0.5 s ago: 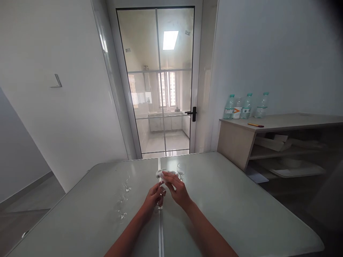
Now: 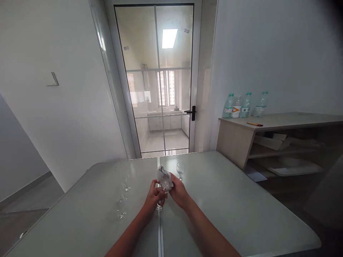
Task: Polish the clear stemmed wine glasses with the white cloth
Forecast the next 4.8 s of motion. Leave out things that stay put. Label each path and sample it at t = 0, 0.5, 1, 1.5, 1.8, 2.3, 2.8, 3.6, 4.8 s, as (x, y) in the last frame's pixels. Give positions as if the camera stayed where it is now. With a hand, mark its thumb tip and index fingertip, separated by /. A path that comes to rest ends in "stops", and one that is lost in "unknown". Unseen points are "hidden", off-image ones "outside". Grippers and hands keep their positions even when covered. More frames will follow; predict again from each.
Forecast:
white cloth: (165, 178) (159, 173) (171, 192) (165, 175) (156, 184) (168, 181) (170, 175) (162, 181) (157, 194)
clear stemmed wine glass: (162, 189) (161, 187) (167, 193) (163, 188) (160, 194) (165, 191) (164, 190) (155, 183) (151, 184)
left hand: (164, 189)/(161, 185) (161, 183)/(159, 186) (169, 200)/(166, 193) (160, 182)/(155, 188) (162, 190)/(160, 184) (169, 197)/(164, 194) (163, 186)/(161, 177) (156, 182)/(154, 178) (143, 178)/(153, 176)
right hand: (169, 176)/(164, 175) (165, 182)/(160, 176) (168, 180)/(165, 185) (167, 178)/(164, 171) (162, 191)/(153, 187) (171, 176)/(168, 179) (172, 175)/(170, 171) (164, 185)/(158, 178) (160, 195)/(154, 192)

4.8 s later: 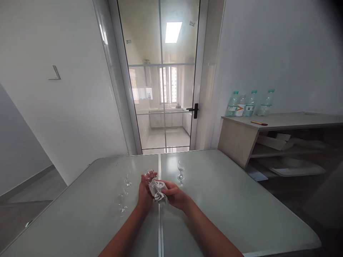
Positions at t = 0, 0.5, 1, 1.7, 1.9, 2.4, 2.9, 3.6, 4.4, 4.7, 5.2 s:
white cloth: (158, 190) (161, 187) (162, 184) (163, 184) (169, 179) (168, 186) (169, 189) (170, 185) (166, 199) (169, 199) (189, 195)
clear stemmed wine glass: (152, 180) (154, 182) (157, 178) (157, 177) (156, 180) (158, 182) (163, 185) (162, 184) (163, 183) (167, 182) (182, 181)
left hand: (144, 174)/(153, 173) (157, 178)/(155, 172) (154, 178)/(155, 172) (153, 178)/(153, 171) (156, 179)/(151, 171) (160, 184)/(154, 173) (165, 191)/(163, 177) (163, 188)/(158, 175) (166, 186)/(161, 173) (166, 185)/(161, 173) (166, 184)/(163, 180)
right hand: (161, 191)/(154, 188) (157, 188)/(159, 188) (160, 188)/(161, 188) (162, 187)/(159, 185) (168, 179)/(166, 173) (162, 182)/(165, 183) (166, 181)/(167, 182) (164, 181)/(168, 186) (165, 190)/(162, 193) (168, 188)/(166, 187) (186, 189)/(184, 185)

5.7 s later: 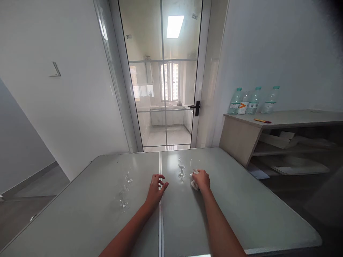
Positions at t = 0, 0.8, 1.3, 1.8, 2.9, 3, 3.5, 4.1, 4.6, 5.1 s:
white cloth: (195, 183) (196, 194) (182, 190) (163, 185) (172, 168) (171, 171) (171, 185) (176, 190) stops
clear stemmed wine glass: (122, 199) (122, 199) (122, 199) (146, 191) (167, 175) (165, 176) (167, 189) (170, 192) stops
right hand: (194, 176)/(194, 172) (195, 182)/(195, 180) (122, 211)/(119, 195) (152, 183)/(154, 182) (177, 173)/(173, 170) (176, 176)/(171, 170) (175, 188)/(169, 171) (185, 195)/(175, 182) (188, 200)/(176, 177) (182, 193)/(175, 177)

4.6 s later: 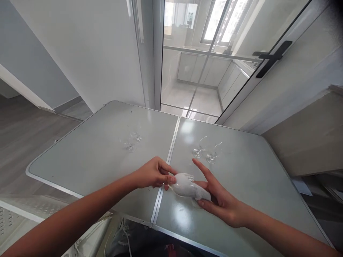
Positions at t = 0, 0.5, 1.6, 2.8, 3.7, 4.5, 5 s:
white cloth: (190, 188) (186, 179) (186, 164) (210, 169) (178, 159) (177, 157) (183, 167)
clear stemmed wine glass: (177, 183) (175, 175) (179, 162) (178, 164) (175, 162) (174, 155) (176, 165)
left hand: (179, 182)/(179, 181) (173, 183)/(178, 170) (172, 165)/(179, 158) (174, 167)/(176, 159) (171, 164)/(164, 154) (171, 151)/(166, 153) (173, 168)/(172, 167)
right hand: (200, 203)/(192, 165) (193, 185)/(189, 158) (189, 166)/(196, 163) (219, 165)/(217, 166) (187, 160)/(182, 159) (180, 165)/(177, 163) (183, 157)/(179, 163)

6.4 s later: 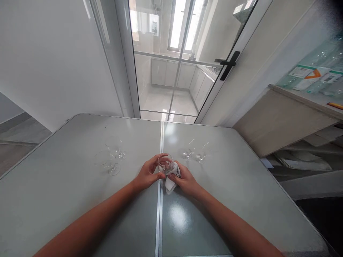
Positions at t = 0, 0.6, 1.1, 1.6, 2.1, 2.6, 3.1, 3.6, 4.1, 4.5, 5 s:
white cloth: (172, 179) (171, 179) (174, 170) (175, 178) (177, 175) (176, 170) (182, 171) (183, 171) (178, 171) (172, 174) (170, 173)
clear stemmed wine glass: (166, 166) (163, 166) (164, 166) (164, 166) (160, 160) (160, 161) (166, 167) (166, 167) (166, 167) (162, 165) (161, 165)
left hand: (165, 176)/(166, 154) (163, 174)/(165, 155) (165, 175)/(164, 154) (163, 176)/(165, 154) (156, 166)/(158, 148) (161, 170)/(160, 152) (166, 176)/(167, 160) (166, 174)/(166, 159) (166, 179)/(166, 157) (162, 173)/(163, 152) (161, 172)/(163, 152)
right hand: (168, 173)/(166, 167) (167, 174)/(167, 170) (172, 172)/(170, 168) (170, 177)/(169, 174) (179, 160)/(173, 163) (180, 159)/(173, 160) (177, 163)/(178, 163) (176, 164)/(179, 163) (176, 168)/(172, 160) (170, 177)/(170, 177) (170, 178)/(173, 182)

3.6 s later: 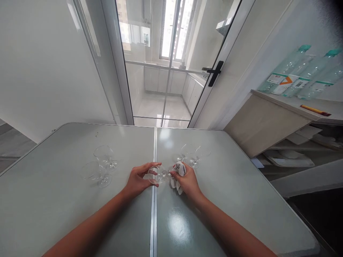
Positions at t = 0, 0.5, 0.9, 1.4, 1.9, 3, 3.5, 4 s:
white cloth: (177, 178) (172, 179) (166, 182) (163, 181) (167, 190) (167, 179) (168, 181) (166, 184)
left hand: (159, 183)/(159, 166) (160, 187)/(160, 164) (155, 181)/(156, 159) (154, 181)/(156, 159) (153, 184)/(157, 161) (156, 180)/(155, 159) stops
right hand: (170, 171)/(174, 169) (169, 175)/(166, 167) (163, 185)/(164, 186) (163, 187)/(167, 190) (168, 180)/(162, 184) (166, 181)/(165, 174) (168, 177)/(166, 177) (166, 185)/(165, 182)

